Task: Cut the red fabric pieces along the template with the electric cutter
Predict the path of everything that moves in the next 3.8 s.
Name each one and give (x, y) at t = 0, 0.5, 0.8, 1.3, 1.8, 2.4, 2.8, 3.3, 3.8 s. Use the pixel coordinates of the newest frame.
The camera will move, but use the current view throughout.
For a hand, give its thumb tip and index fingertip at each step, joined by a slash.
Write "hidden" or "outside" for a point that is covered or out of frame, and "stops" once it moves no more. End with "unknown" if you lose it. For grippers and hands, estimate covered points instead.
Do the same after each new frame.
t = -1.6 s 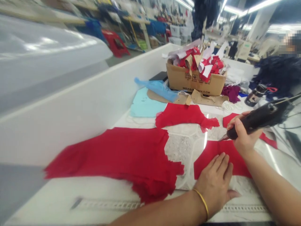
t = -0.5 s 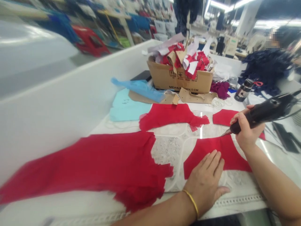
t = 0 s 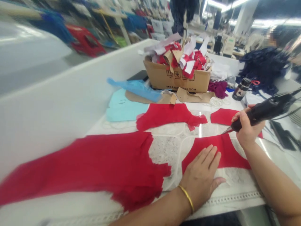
black electric cutter: (261, 113) (245, 150) (239, 152) (247, 154) (257, 152) (267, 152) (277, 152) (279, 149) (292, 156)
left hand: (224, 178)/(220, 154) (201, 145)/(209, 138) (206, 149)/(214, 144) (203, 150)/(212, 145) (207, 164)/(221, 156) (204, 165)/(221, 154) (230, 178)/(230, 157) (231, 181)/(229, 154) (231, 180)/(229, 154)
right hand: (239, 110)/(248, 108) (216, 152)/(225, 137) (208, 158)/(218, 142) (229, 150)/(236, 139) (240, 148)/(248, 138) (248, 147)/(257, 140) (261, 146)/(270, 136) (259, 146)/(269, 138) (281, 146)/(291, 138)

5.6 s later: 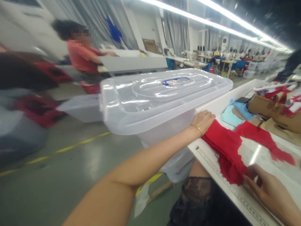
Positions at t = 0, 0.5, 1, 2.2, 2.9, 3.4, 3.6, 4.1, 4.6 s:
red fabric piece: (225, 146) (218, 135) stops
red fabric piece: outside outside outside outside outside (296, 204) (296, 205) (294, 204) (293, 206)
left hand: (207, 120)/(213, 122) (220, 142)/(216, 135) (245, 145)/(248, 143) outside/(295, 162) outside/(293, 166) (277, 181)/(285, 185) (281, 188)/(286, 192) (276, 161)/(275, 162) (268, 155)/(264, 152)

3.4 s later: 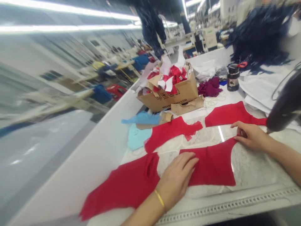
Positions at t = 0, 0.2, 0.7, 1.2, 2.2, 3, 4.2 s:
red fabric piece: (212, 164) (212, 165) (210, 167) (207, 170) stops
sheer red fabric piece: (170, 131) (170, 131) (170, 131) (170, 131) (208, 158) (208, 172) (208, 176)
left hand: (190, 167)/(198, 161) (192, 174)/(199, 168) (192, 141)/(195, 139) (188, 138)/(185, 139) (204, 168)/(208, 168) (190, 156)/(205, 150) (195, 223)/(193, 221)
right hand: (235, 136)/(230, 129) (239, 133)/(233, 126) (238, 130)/(237, 127) (238, 131)/(236, 130) (215, 163)/(205, 162) (213, 191)/(198, 207) (254, 172)/(244, 180)

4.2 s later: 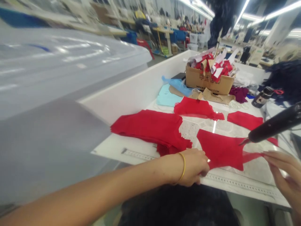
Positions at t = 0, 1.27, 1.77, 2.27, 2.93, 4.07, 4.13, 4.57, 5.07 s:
black electric cutter: (275, 125) (275, 125) (275, 125) (275, 125) (275, 125) hidden hidden outside outside
sheer red fabric piece: (225, 153) (240, 170) (242, 168) (231, 164) (224, 150) (215, 144) stops
left hand: (197, 181)/(199, 177) (252, 167)/(249, 167) (243, 187)/(226, 174) (220, 153)/(214, 156) (212, 136)/(212, 138) (253, 166)/(251, 147) (253, 167)/(252, 147) (255, 167)/(253, 148) (253, 155)/(253, 144)
right hand: (270, 161)/(263, 161) (276, 169)/(275, 172) (284, 177)/(287, 178) (275, 164)/(270, 163) (259, 144)/(253, 140) unknown

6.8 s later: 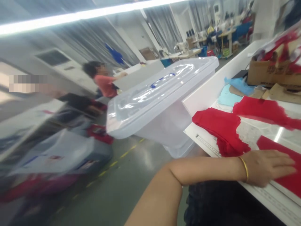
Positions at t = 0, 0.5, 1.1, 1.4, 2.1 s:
left hand: (277, 170)/(290, 170) (252, 154)/(271, 154) (254, 157)/(274, 161) (254, 158)/(275, 161) (252, 156)/(273, 161)

